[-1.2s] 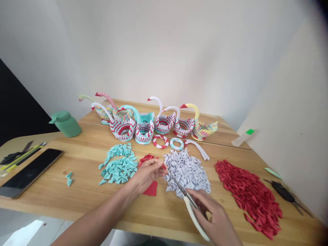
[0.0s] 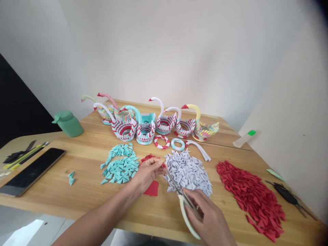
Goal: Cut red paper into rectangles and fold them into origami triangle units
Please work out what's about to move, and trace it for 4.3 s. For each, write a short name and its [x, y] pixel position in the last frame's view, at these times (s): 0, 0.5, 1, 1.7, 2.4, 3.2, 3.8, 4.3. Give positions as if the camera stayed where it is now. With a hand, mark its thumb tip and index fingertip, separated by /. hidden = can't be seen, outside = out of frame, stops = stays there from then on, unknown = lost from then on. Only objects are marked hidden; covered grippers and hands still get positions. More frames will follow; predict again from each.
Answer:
white-handled scissors: [183, 200] [186, 200] [186, 200] [181, 195] [227, 207] [226, 202] stops
small folded red paper triangle: [163, 166] [165, 168] [163, 166] [164, 167] [154, 155] [163, 162] hidden hidden
left hand: [164, 161]/[162, 164] [165, 165]/[164, 167] [164, 162]/[162, 164] [165, 162]/[164, 165] [154, 152]/[152, 153] [163, 160]/[161, 163] [155, 162]/[156, 165] [153, 163]/[154, 166]
right hand: [188, 203]/[182, 191] [189, 204]/[183, 194] [189, 202]/[183, 192] [184, 198]/[178, 184] [227, 209]/[227, 202] [202, 194]/[196, 187] [194, 197]/[188, 191] [181, 187]/[177, 185]

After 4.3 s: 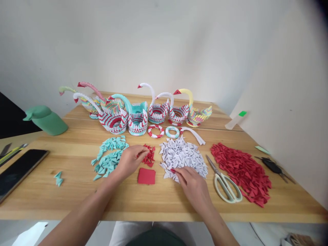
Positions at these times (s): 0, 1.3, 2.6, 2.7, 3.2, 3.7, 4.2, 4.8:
left hand: [148, 153]/[149, 155] [148, 154]/[149, 157] [143, 148]/[144, 150] stops

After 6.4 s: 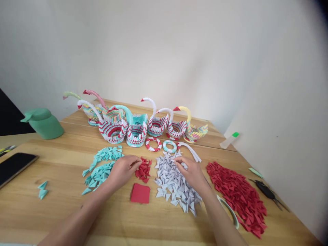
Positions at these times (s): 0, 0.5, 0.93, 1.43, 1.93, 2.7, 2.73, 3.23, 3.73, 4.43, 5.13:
red paper rectangle: [140, 193] [140, 193] [140, 193] [140, 193] [140, 193] [141, 195] [140, 194] [154, 177] [156, 164] [164, 165] [154, 174]
left hand: [140, 162]/[140, 166] [141, 163]/[141, 166] [141, 162]/[141, 166] [141, 162]/[141, 167] [140, 163]/[141, 167] [126, 180]/[130, 175] [125, 182]/[129, 176] [157, 171]/[154, 174] [156, 159]/[152, 167] [155, 159]/[156, 171] [152, 166]/[154, 169]
right hand: [176, 162]/[173, 162] [171, 175]/[172, 179] [173, 174]/[169, 174] [187, 178]/[183, 170] outside [146, 200]/[143, 202] [145, 201]/[143, 202] [161, 172]/[158, 167] [166, 166]/[164, 167] [166, 167]/[169, 172] [162, 174]/[159, 175]

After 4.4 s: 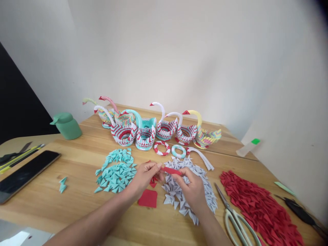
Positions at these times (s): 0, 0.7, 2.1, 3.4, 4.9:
red paper rectangle: [172, 171] [161, 179] [162, 181] [164, 173] [164, 174]
left hand: [162, 163]/[163, 176] [159, 170]/[162, 174] [166, 174]/[164, 179] stops
right hand: [174, 173]/[176, 178] [169, 180]/[166, 181] [174, 180]/[168, 179] [171, 176]/[172, 181] [170, 175]/[170, 168]

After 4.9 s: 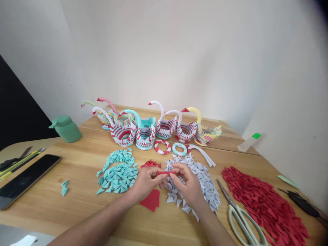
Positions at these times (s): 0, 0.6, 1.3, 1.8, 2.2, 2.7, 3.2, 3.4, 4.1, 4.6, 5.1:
left hand: [169, 174]/[168, 179] [169, 174]/[165, 181] [169, 175]/[166, 181] [167, 171]/[162, 177] [163, 166]/[161, 171] [162, 167]/[160, 176] [163, 176]/[161, 185] [164, 177]/[161, 186] [166, 171]/[166, 177] [164, 178]/[166, 182] [169, 177]/[166, 182]
right hand: [172, 174]/[172, 166] [172, 173]/[172, 165] [171, 175]/[169, 165] [171, 174]/[170, 164] [171, 174]/[169, 163] [176, 172]/[172, 162] [170, 175]/[169, 177] [170, 175]/[170, 177] [171, 174]/[168, 171] [169, 176]/[167, 173] [171, 172]/[172, 178]

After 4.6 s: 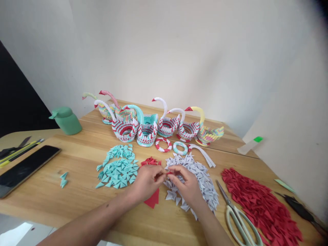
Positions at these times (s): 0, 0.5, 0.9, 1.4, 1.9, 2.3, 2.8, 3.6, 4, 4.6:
right hand: [170, 174]/[168, 171] [173, 170]/[173, 176] [171, 172]/[171, 176] [172, 169]/[169, 172] [172, 171]/[170, 175] [172, 172]/[172, 178] [173, 172]/[173, 179] stops

